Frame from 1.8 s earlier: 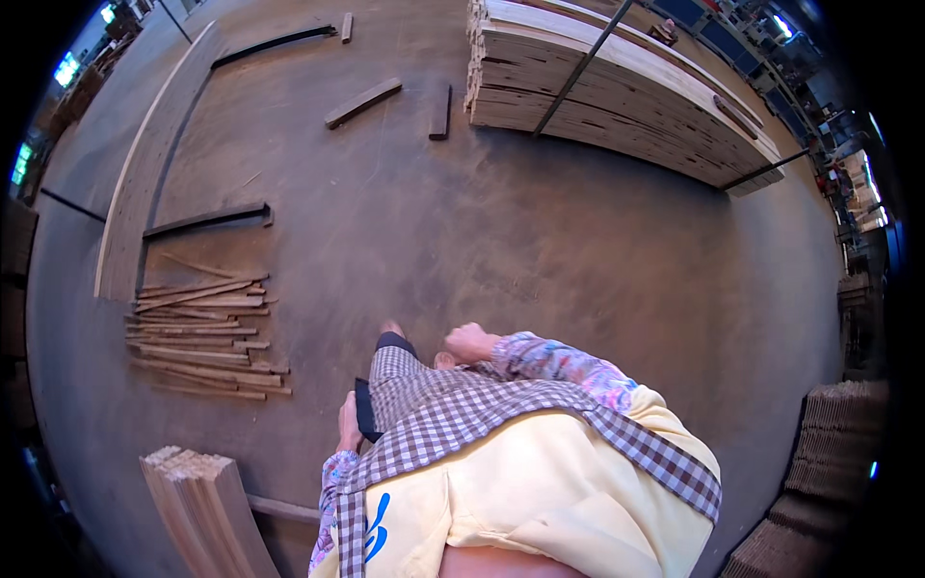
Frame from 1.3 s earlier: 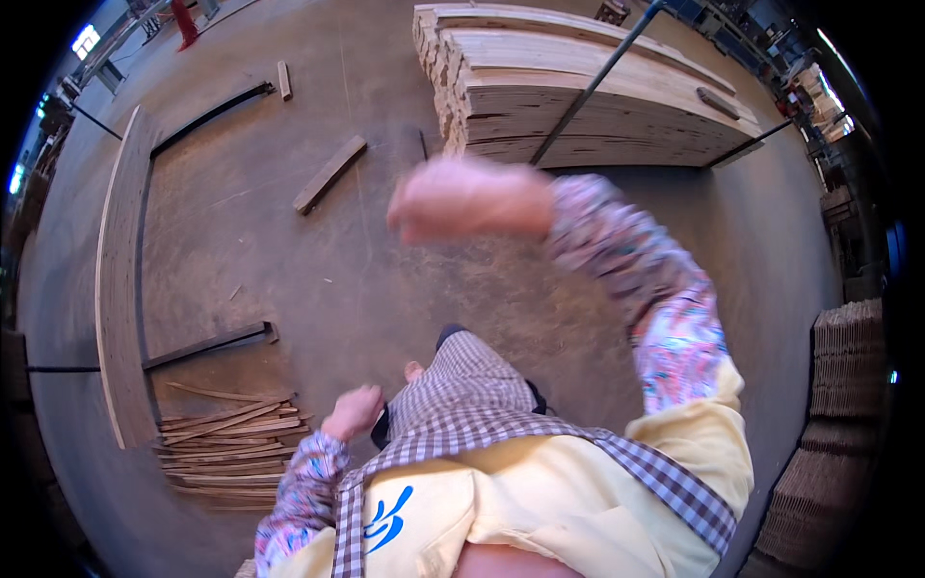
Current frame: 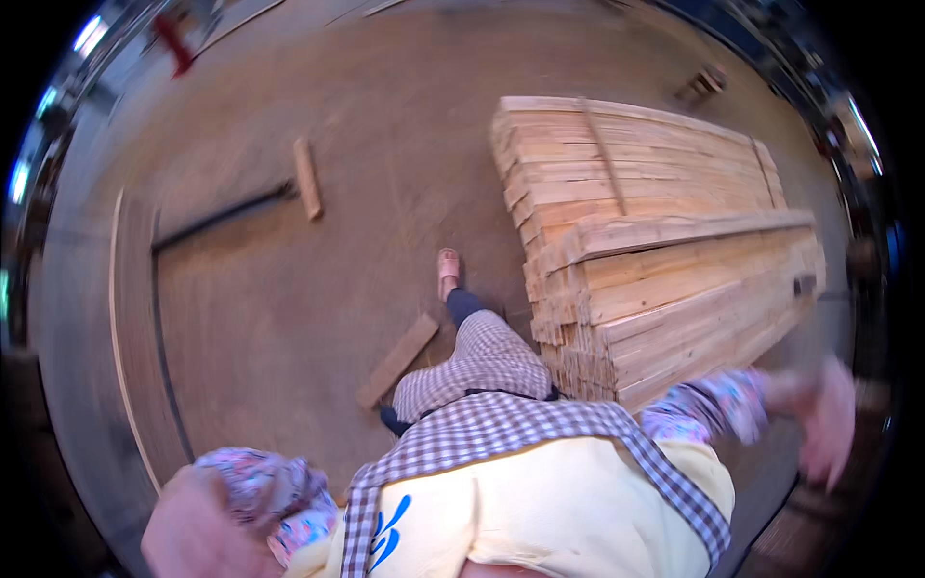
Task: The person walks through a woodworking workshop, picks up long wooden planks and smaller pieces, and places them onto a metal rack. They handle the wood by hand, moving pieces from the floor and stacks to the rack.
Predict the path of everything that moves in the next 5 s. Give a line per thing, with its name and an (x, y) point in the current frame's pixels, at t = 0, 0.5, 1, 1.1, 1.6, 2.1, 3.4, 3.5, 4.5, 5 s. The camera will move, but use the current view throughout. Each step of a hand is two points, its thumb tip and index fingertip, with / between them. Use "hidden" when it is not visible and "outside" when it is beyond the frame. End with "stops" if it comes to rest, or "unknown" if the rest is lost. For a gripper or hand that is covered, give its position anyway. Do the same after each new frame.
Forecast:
left hand: outside (348, 119)/(348, 142) outside outside outside outside outside outside outside outside
right hand: (846, 450)/(844, 462) (337, 63)/(321, 76) (439, 24)/(430, 31) (440, 42)/(432, 46) outside (544, 27)/(542, 31) (627, 36)/(625, 39) (634, 43)/(632, 46) outside outside

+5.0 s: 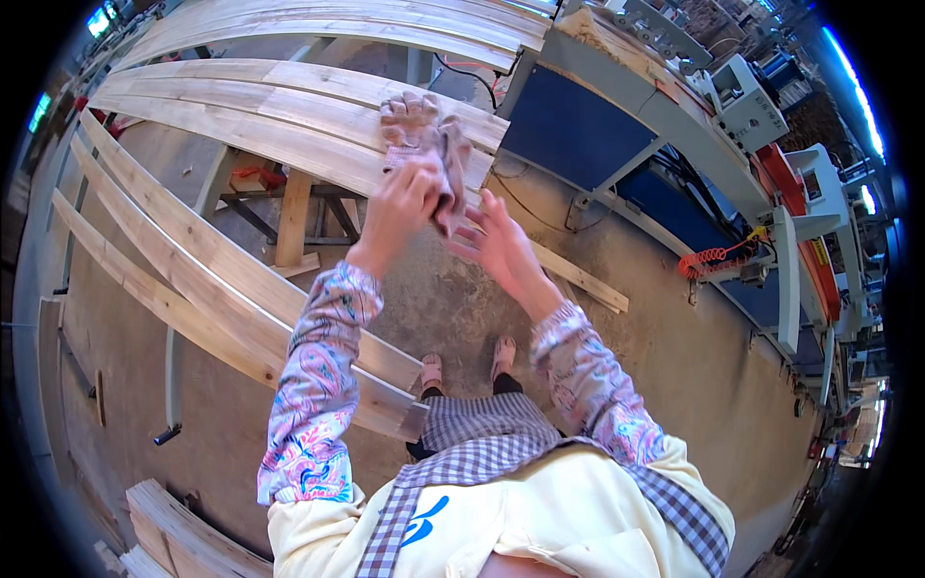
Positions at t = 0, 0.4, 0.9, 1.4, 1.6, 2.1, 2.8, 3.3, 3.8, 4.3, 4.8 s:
left hand: (431, 187)/(428, 182) (439, 256)/(428, 249) (519, 237)/(496, 245) (559, 273)/(548, 278) (563, 288)/(552, 292) (582, 265)/(553, 264) (532, 269)/(526, 275) (417, 172)/(420, 164) (530, 289)/(537, 275) (498, 272)/(509, 272) (543, 241)/(566, 233)
right hand: (491, 198)/(472, 194) (479, 207)/(462, 205) (557, 247)/(541, 252) (538, 245)/(524, 244) (521, 279)/(501, 275) (521, 243)/(510, 238) (500, 303)/(500, 294) (516, 296)/(507, 301) (559, 289)/(557, 302) (525, 299)/(528, 296) (545, 304)/(544, 299)

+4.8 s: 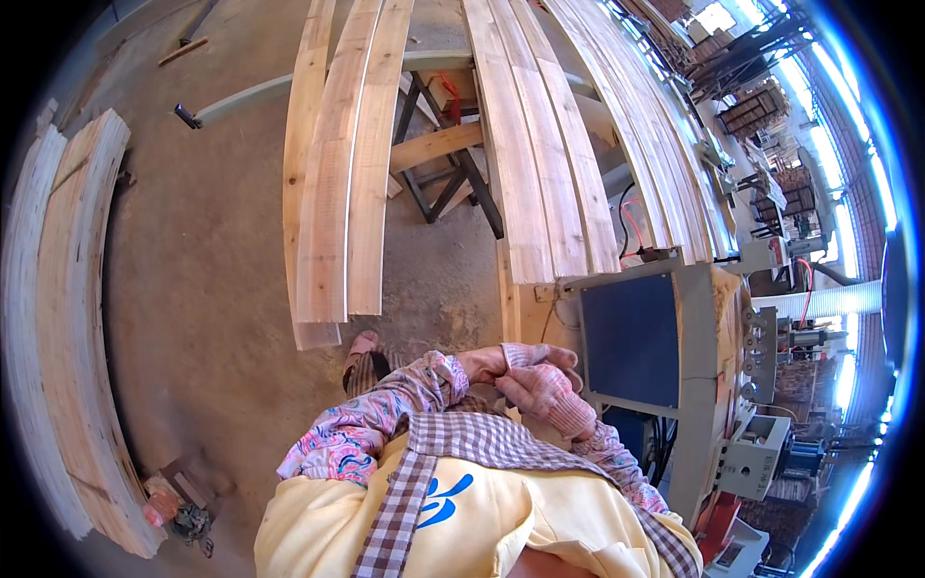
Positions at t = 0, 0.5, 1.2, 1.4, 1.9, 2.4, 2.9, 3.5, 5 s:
bunch of three long wooden planks: (343, 116) (343, 116) (343, 116) (343, 116) (311, 69) (295, 72) (293, 64) (260, 63) (191, 100)
left hand: (555, 351)/(572, 366) (557, 337)/(586, 347) (438, 277)/(433, 260) (313, 309)/(285, 301) (283, 311)/(297, 312) (280, 303)/(274, 286) (265, 291)/(273, 294) (234, 311)/(230, 297) (212, 308)/(195, 297)
right hand: (505, 387)/(505, 386) (469, 381)/(470, 374) (412, 397)/(418, 380) (404, 309)/(403, 280) (343, 256)/(343, 254) (288, 264)/(323, 218) (288, 247)/(291, 251) (258, 220)/(268, 209) (170, 230)/(207, 196)

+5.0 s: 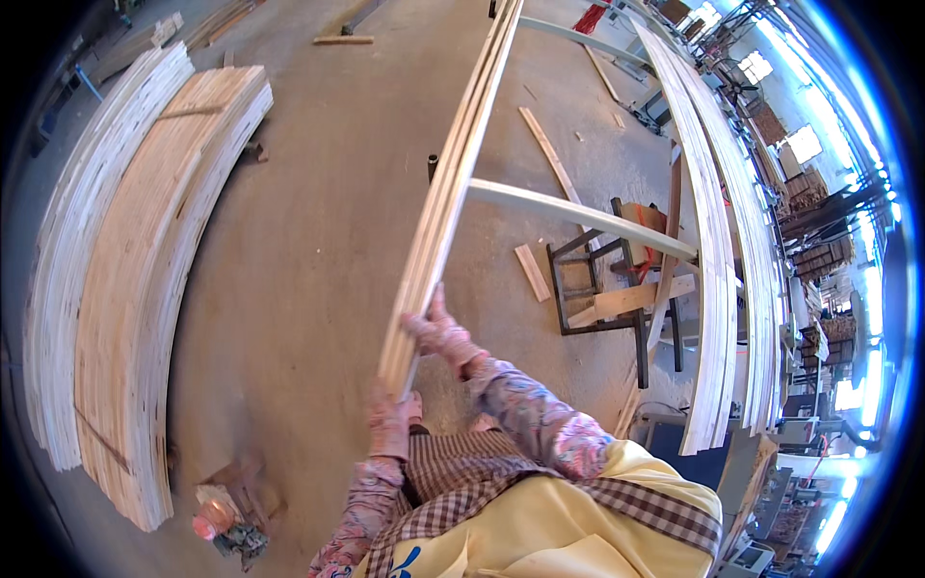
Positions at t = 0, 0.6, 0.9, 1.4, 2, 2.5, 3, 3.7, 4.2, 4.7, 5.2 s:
bunch of three long wooden planks: (455, 166) (449, 199) (435, 195) (437, 192) (440, 160) stops
pair of long wooden planks: (713, 246) (713, 246) (713, 246) (713, 246) (713, 246) (693, 260) (701, 239) (669, 217) (577, 193) (510, 194) (460, 203)
left hand: (411, 398)/(387, 377) (408, 388)/(394, 378) (349, 382)/(376, 368) (348, 377)/(377, 361) (388, 414)/(407, 416) (640, 416)/(635, 422) (644, 418)/(632, 419) (630, 409)/(626, 402) (456, 460)/(436, 430) (450, 482)/(421, 471) (388, 436)/(382, 426)
right hand: (406, 317)/(442, 285) (420, 311)/(435, 286) (403, 306)/(427, 286) (399, 320)/(420, 296) (672, 390)/(669, 371) (696, 428)/(702, 428) (694, 428)/(684, 416) (643, 419)/(652, 392) (541, 301)/(554, 278) (464, 319)/(495, 284) (414, 323)/(435, 298)

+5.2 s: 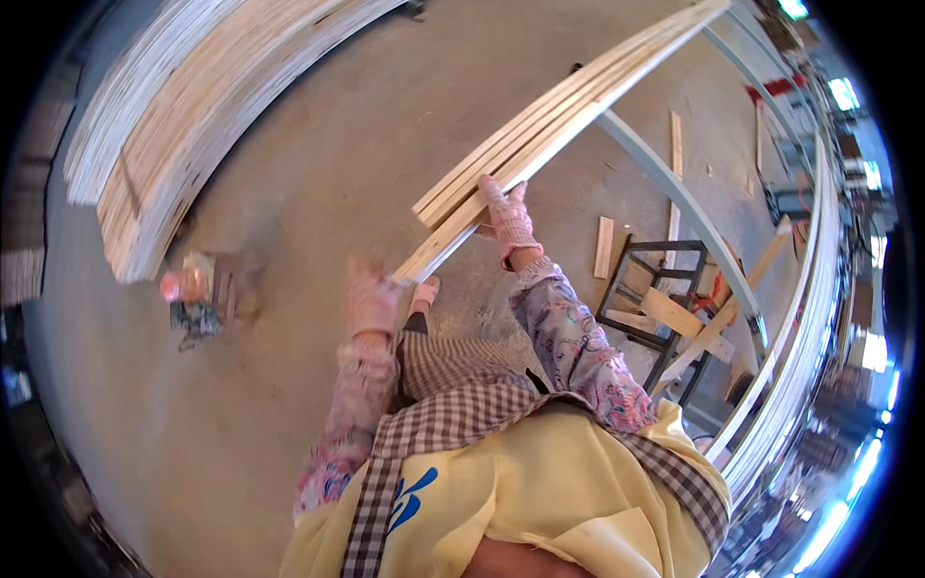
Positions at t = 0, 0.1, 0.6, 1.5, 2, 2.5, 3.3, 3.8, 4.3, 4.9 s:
pair of long wooden planks: (581, 120) (582, 109) (589, 111) (598, 90) stops
single long wooden plank: (793, 303) (793, 303) (793, 303) (783, 350) (711, 219) (624, 136) (591, 89) (604, 99) stops
pair of long wooden planks: (780, 394) (780, 394) (780, 394) (780, 394) (780, 394) (780, 394) (780, 394) (773, 401) (750, 328) (759, 304)
left hand: (394, 270)/(395, 260) (392, 253)/(396, 245) (410, 206)/(437, 201) (600, 350)/(595, 364) (439, 290)/(443, 310) (431, 316)/(414, 304) (442, 238)/(398, 222) (614, 345)/(606, 360) (688, 403)/(674, 401) (705, 388)/(696, 381)
right hand: (484, 181)/(514, 180) (480, 191)/(511, 187) (597, 374)/(579, 374) (658, 440)/(653, 425) (576, 264)/(572, 248) (510, 203)/(551, 211) (638, 477)/(623, 470) (691, 519)/(684, 511) (681, 448)/(674, 433) (673, 423)/(697, 410)

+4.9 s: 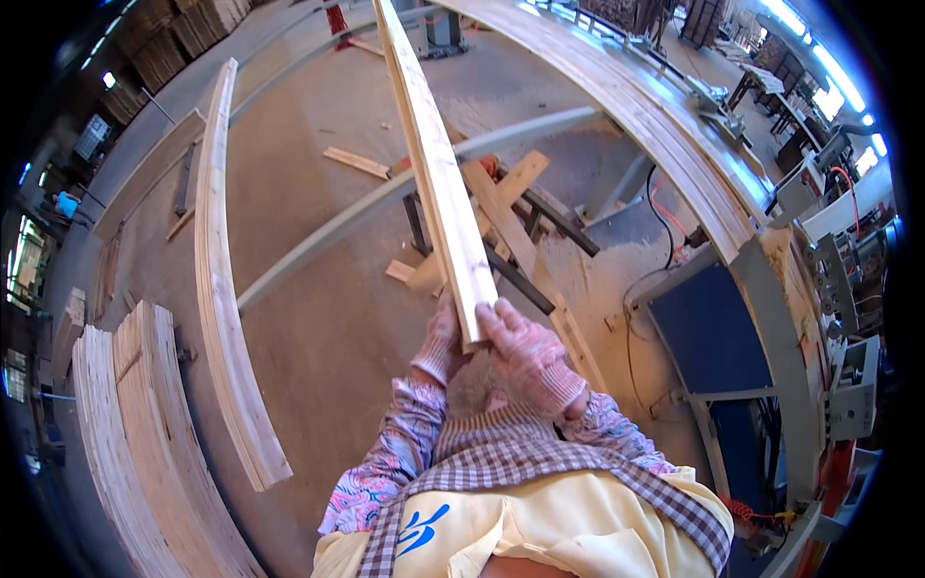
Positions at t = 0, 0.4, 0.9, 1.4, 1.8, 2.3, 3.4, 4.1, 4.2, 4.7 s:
pair of long wooden planks: (434, 156) (358, 170) (314, 243) (296, 241) (247, 271) (243, 305) (242, 285) stops
left hand: (457, 295)/(472, 287) (348, 357)/(366, 334) (365, 533)/(348, 512) (357, 469)/(342, 457) (312, 446)/(301, 448) (299, 502)/(297, 482) (379, 489)/(381, 491) (452, 325)/(431, 297) (455, 310)/(439, 277) (450, 283)/(426, 261)
right hand: (495, 343)/(489, 307) (406, 276)/(421, 252) (328, 402)/(338, 391) (301, 339)/(314, 330) (245, 330)/(267, 313) (249, 374)/(262, 357) (476, 399)/(484, 385) (583, 347)/(591, 343) (570, 326)/(580, 320) (538, 266)/(540, 277)

